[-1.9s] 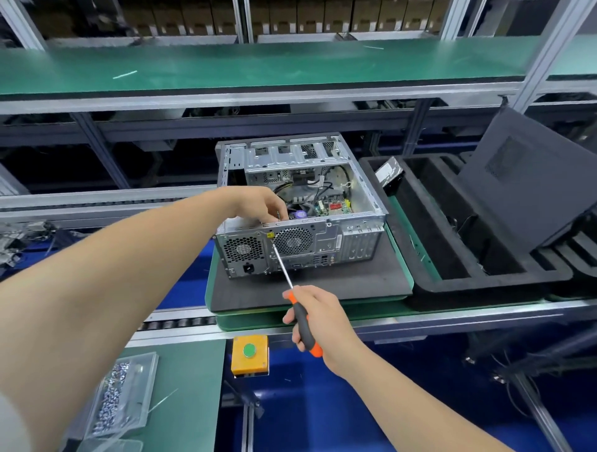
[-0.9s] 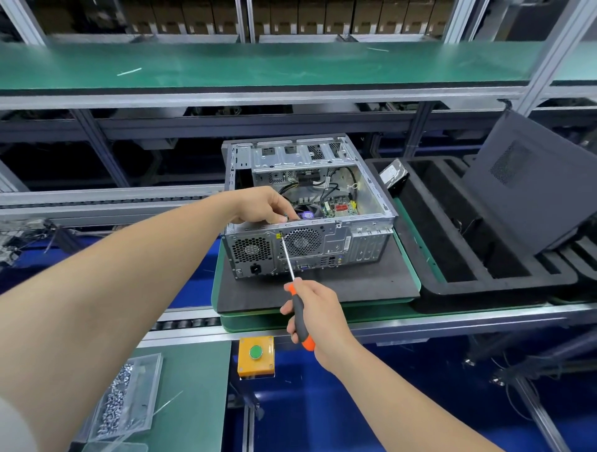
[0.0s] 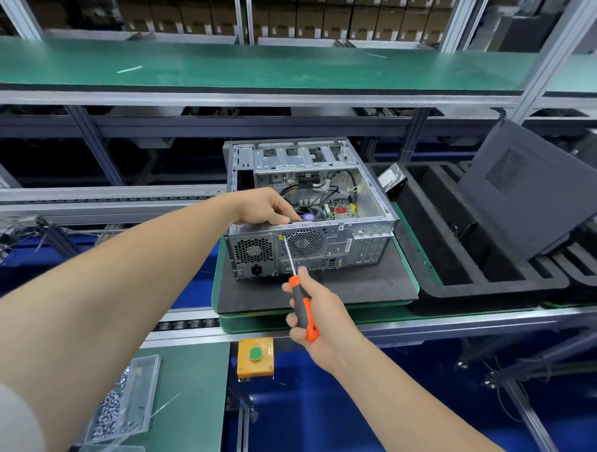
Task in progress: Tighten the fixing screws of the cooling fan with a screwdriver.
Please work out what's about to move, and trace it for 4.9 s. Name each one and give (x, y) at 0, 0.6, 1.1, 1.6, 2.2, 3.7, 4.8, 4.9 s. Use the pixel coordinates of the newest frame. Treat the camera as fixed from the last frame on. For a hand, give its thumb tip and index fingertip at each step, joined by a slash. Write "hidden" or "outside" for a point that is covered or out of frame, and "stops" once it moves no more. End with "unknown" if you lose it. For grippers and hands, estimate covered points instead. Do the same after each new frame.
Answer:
orange and black screwdriver: (297, 286) (294, 286) (298, 279) (299, 284) (298, 283) (350, 278) (462, 212) (456, 211)
left hand: (285, 222)/(300, 225) (288, 222)/(296, 226) (286, 221)/(294, 227) (281, 223)/(295, 225) (271, 237)/(296, 227) (314, 235)/(311, 222) (401, 221)/(413, 219) (399, 221)/(412, 219)
right hand: (292, 273)/(280, 293) (298, 279)/(273, 294) (289, 271)/(288, 298) (291, 279)/(289, 298) (297, 269)/(289, 293) (349, 270)/(329, 286) (456, 220)/(458, 217) (450, 220)/(451, 216)

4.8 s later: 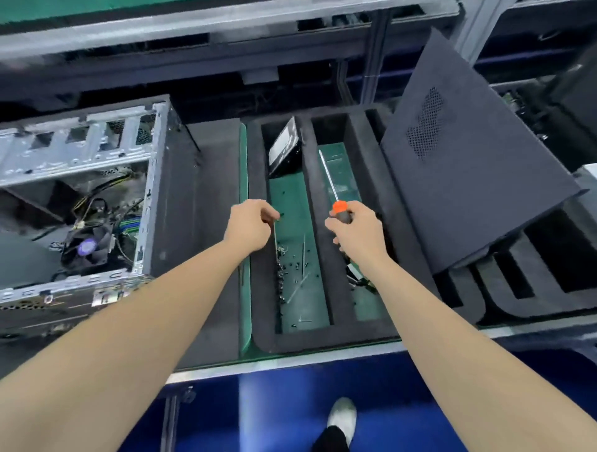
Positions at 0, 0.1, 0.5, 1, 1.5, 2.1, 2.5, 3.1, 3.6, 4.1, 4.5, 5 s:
orange and black screwdriver: (340, 207) (333, 204) (320, 202) (330, 204) (326, 199) (276, 186) (211, 216) outside (58, 426) (70, 406) (64, 404) (58, 409)
small black screw: hidden hidden hidden hidden hidden (226, 118) (141, 148) outside (71, 338) (78, 320) (80, 323) (36, 343)
left hand: (256, 224)/(277, 218) (257, 224)/(276, 218) (279, 228)/(284, 225) (281, 251)/(286, 248) (299, 198)/(298, 200) (219, 118)/(225, 121) (133, 143)/(143, 148) outside (76, 339)/(84, 338) (85, 332)/(90, 332) (77, 331)/(89, 329) (65, 264)/(97, 247)
right hand: (331, 220)/(333, 216) (324, 220)/(326, 213) (314, 216)/(314, 211) (323, 218)/(323, 214) (321, 201)/(318, 214) (268, 185)/(272, 209) (201, 218)/(219, 243) outside (48, 425)/(46, 439) (62, 406)/(63, 425) (35, 413)/(76, 401) (36, 414)/(61, 415)

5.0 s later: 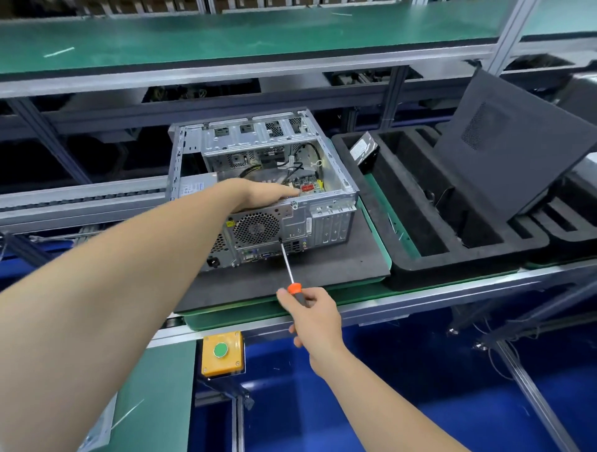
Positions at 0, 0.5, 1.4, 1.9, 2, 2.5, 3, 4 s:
orange and black screwdriver: (295, 289) (295, 291) (300, 283) (303, 285) (304, 282) (297, 290) (302, 283) (302, 284)
left hand: (300, 188)/(289, 193) (285, 212)/(284, 216) (290, 193)/(282, 193) (289, 194)/(284, 193) stops
right hand: (285, 289)/(292, 297) (297, 280)/(284, 302) (290, 282)/(300, 297) (296, 289)/(315, 296) (311, 279)/(310, 296) (303, 285)/(280, 301) (293, 284)/(309, 295) (295, 284)/(298, 299)

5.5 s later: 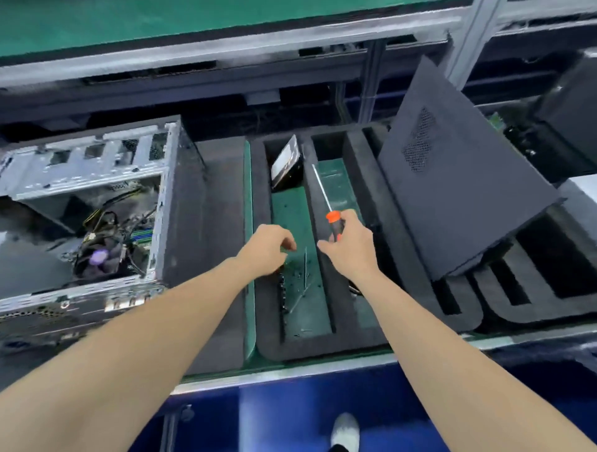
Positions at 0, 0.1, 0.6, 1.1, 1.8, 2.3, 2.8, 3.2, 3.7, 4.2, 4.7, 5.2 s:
left hand: (281, 252)/(293, 250) (287, 258)/(295, 256) (289, 307)/(291, 290) (289, 291)/(292, 284) (312, 269)/(311, 268) (285, 294)/(290, 290) (286, 306)/(292, 296) (292, 296)/(293, 292) (289, 322)/(293, 316) (304, 315)/(303, 310) (309, 322)/(305, 311) (302, 322)/(301, 314)

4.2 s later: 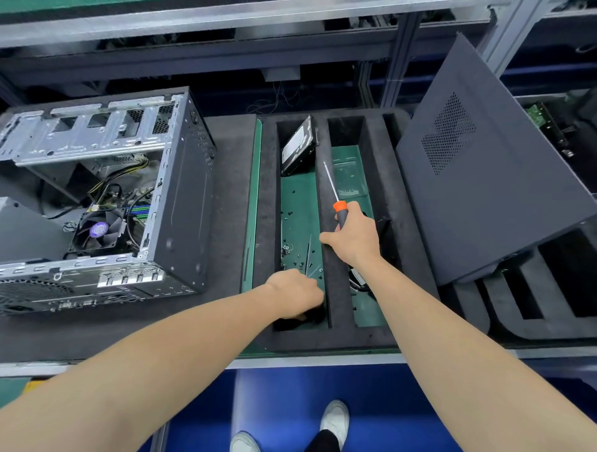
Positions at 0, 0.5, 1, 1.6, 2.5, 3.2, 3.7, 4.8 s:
orange and black screwdriver: (340, 207) (340, 208) (340, 207) (337, 208) (201, 204) (29, 286) outside (17, 386)
small black screw: hidden hidden hidden hidden (147, 131) outside outside (31, 308)
left hand: (301, 305)/(300, 301) (307, 313)/(303, 302) (299, 313)/(299, 305) (292, 273)/(296, 271) (138, 136)/(160, 141) outside/(19, 199) outside/(2, 317) (31, 319)/(39, 311)
right hand: (325, 238)/(340, 222) (323, 237)/(340, 222) (324, 237)/(340, 221) (323, 233)/(338, 222) (194, 206)/(207, 229) (7, 292)/(35, 304) outside (1, 385)/(14, 392)

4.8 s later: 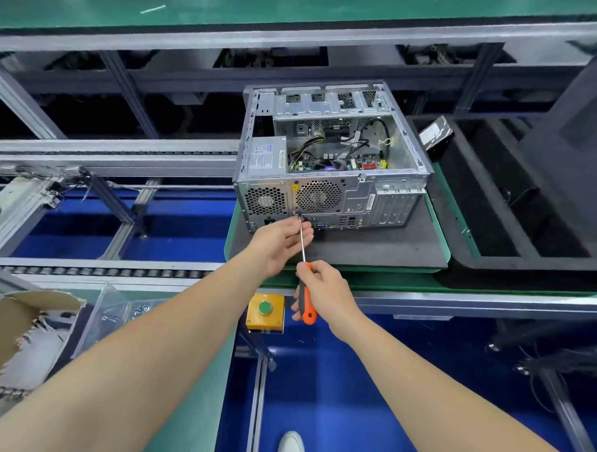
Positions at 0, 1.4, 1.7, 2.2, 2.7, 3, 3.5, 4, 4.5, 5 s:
left hand: (300, 226)/(303, 222) (369, 163)/(350, 172) (344, 201)/(311, 187) (344, 198)/(322, 191) (346, 200)/(331, 190) (344, 198)/(326, 186) stops
right hand: (300, 264)/(298, 275) (297, 262)/(304, 269) (302, 255)/(301, 270) (305, 256)/(304, 277) (307, 244)/(294, 268) (310, 252)/(290, 266) (305, 256)/(294, 274) (303, 260)/(316, 276) (307, 252)/(307, 271) (302, 258)/(308, 274)

